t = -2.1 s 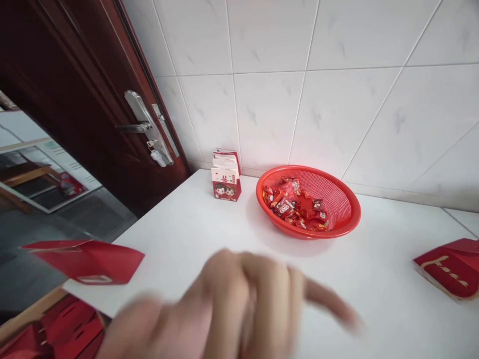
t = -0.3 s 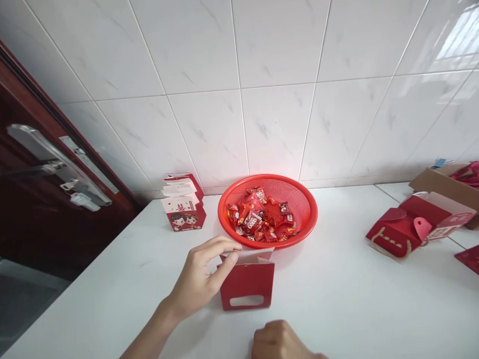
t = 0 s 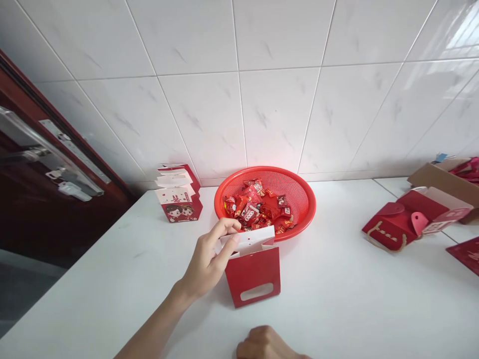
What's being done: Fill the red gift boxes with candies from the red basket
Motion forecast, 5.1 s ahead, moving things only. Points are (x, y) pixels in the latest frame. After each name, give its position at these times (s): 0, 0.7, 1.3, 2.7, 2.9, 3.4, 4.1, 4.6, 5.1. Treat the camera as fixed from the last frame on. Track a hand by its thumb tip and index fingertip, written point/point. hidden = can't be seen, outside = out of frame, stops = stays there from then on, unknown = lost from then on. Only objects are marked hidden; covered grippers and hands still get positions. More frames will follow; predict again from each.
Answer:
red gift box with window: (253, 269) (275, 300) (272, 281) (269, 288) stops
red plastic basket: (265, 202) (265, 202) (265, 202) (265, 202) (265, 202) (260, 216) stops
bunch of red wrapped candies: hidden hidden hidden hidden hidden hidden hidden (253, 202) (241, 205)
left hand: (238, 233)/(242, 233) (268, 316)/(285, 287) (251, 267)/(274, 257) (233, 213)/(240, 213) (237, 218)/(243, 220) (240, 227)/(245, 230) (247, 226)/(252, 224) (250, 212)/(250, 198) (251, 205)/(247, 215)

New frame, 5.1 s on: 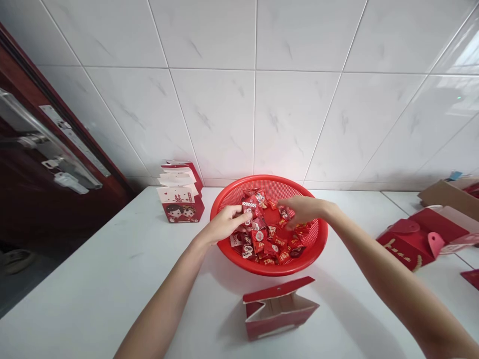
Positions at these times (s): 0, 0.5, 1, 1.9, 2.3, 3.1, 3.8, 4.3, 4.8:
bunch of red wrapped candies: (249, 212) (249, 211) (249, 211) (249, 207) (250, 210) (249, 209) (257, 208) (250, 204) (245, 201)
left hand: (261, 214)/(253, 223) (259, 214)/(253, 222) (261, 217)/(250, 223) (252, 205)/(249, 212) (248, 207)/(242, 217) (250, 206)/(247, 214) (264, 211)/(261, 213) (254, 203)/(253, 206) (245, 199)/(241, 203)
right hand: (285, 228)/(274, 212) (279, 214)/(277, 215) (259, 236)/(253, 232) (271, 201)/(268, 200) (277, 218)/(274, 220) (273, 210)/(272, 206) (263, 203)/(260, 201) (268, 193)/(261, 197) (249, 227)/(241, 218)

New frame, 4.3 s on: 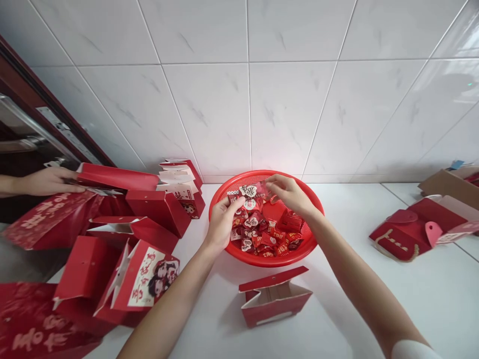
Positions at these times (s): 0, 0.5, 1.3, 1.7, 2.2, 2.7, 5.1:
bunch of red wrapped candies: (245, 198) (241, 196) (238, 196) (235, 194) (238, 196) (247, 197) (245, 204)
left hand: (249, 197)/(249, 200) (241, 194)/(237, 198) (234, 192)/(231, 197) (231, 191)/(228, 196) (233, 192)/(230, 196) (245, 195)/(244, 195) (239, 193)/(235, 200)
right hand: (265, 187)/(258, 192) (247, 221)/(240, 212) (271, 206)/(266, 204) (273, 209)/(269, 202) (272, 222)/(270, 213) unknown

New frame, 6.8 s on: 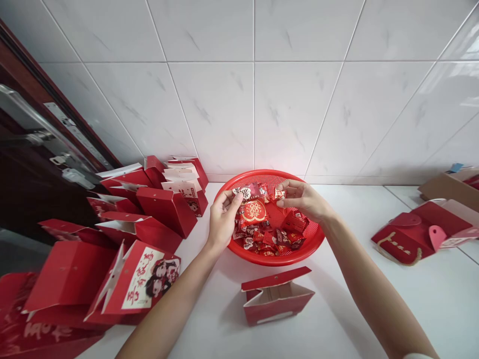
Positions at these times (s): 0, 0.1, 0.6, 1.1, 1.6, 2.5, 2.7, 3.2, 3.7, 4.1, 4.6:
red gift box with window: (277, 297) (277, 297) (277, 297) (277, 297) (275, 300) (266, 305) (267, 304) (268, 301) (266, 304) (268, 302) (268, 299)
bunch of red wrapped candies: (251, 205) (253, 205) (261, 216) (280, 220) (302, 268) (269, 273) (279, 272) (277, 285) (261, 277) (269, 283) (267, 295)
left hand: (246, 193)/(240, 200) (247, 194)/(242, 199) (259, 206)/(255, 209) (251, 226)/(253, 212) (253, 274)/(261, 283) (254, 285)/(268, 257) (246, 281)/(257, 245) (248, 279)/(252, 240) (248, 277)/(254, 242) (247, 270)/(255, 238) (249, 270)/(251, 236)
right hand: (277, 205)/(280, 193) (275, 206)/(277, 194) (275, 226)/(269, 206) (300, 250)/(294, 218) (325, 298)/(315, 256) (281, 294)/(268, 271) (293, 288)/(274, 277) (285, 292)/(272, 282) (268, 281)/(259, 281) (273, 288)/(263, 284) (286, 290)/(272, 303)

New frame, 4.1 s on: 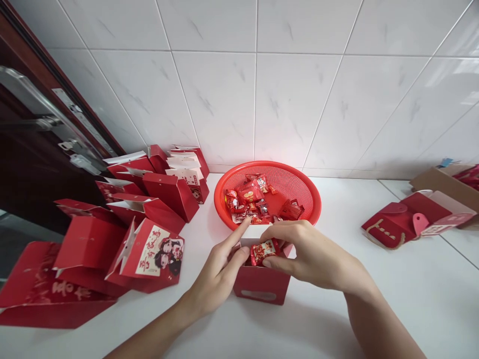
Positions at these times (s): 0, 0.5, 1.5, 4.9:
red gift box with window: (263, 273) (263, 270) (263, 266) (450, 238)
bunch of red wrapped candies: (263, 253) (262, 263) (262, 263) hidden
left hand: (245, 244)/(252, 219) (247, 244)/(249, 217) (244, 250)/(242, 226) (250, 293)/(254, 298)
right hand: (267, 258)/(259, 255) (278, 259)/(266, 269) (286, 240)/(281, 243) (358, 218)/(359, 217)

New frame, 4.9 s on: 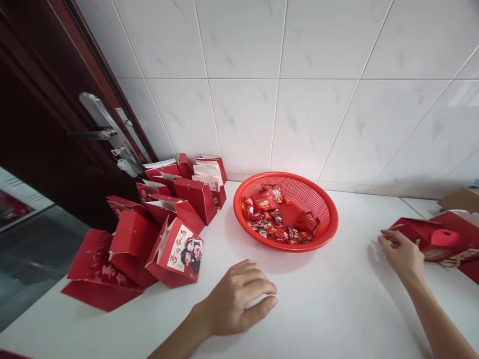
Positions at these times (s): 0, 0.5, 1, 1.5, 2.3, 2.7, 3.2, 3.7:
red gift box with cartoon wedding couple: (177, 253) (179, 254) (271, 299) (281, 293) (279, 302) stops
left hand: (269, 295)/(272, 302) (157, 245)/(158, 234) (258, 249)/(272, 265) (277, 301)/(290, 274) (276, 244)/(282, 244) (264, 220)/(268, 214) (259, 235)/(268, 220) (263, 231)/(271, 218)
right hand: (379, 235)/(380, 234) (377, 232)/(375, 228) (336, 214)/(331, 214) (295, 268)/(300, 278) (307, 236)/(293, 224) (287, 205)/(287, 199) (293, 250)/(281, 234) (289, 230)/(283, 231)

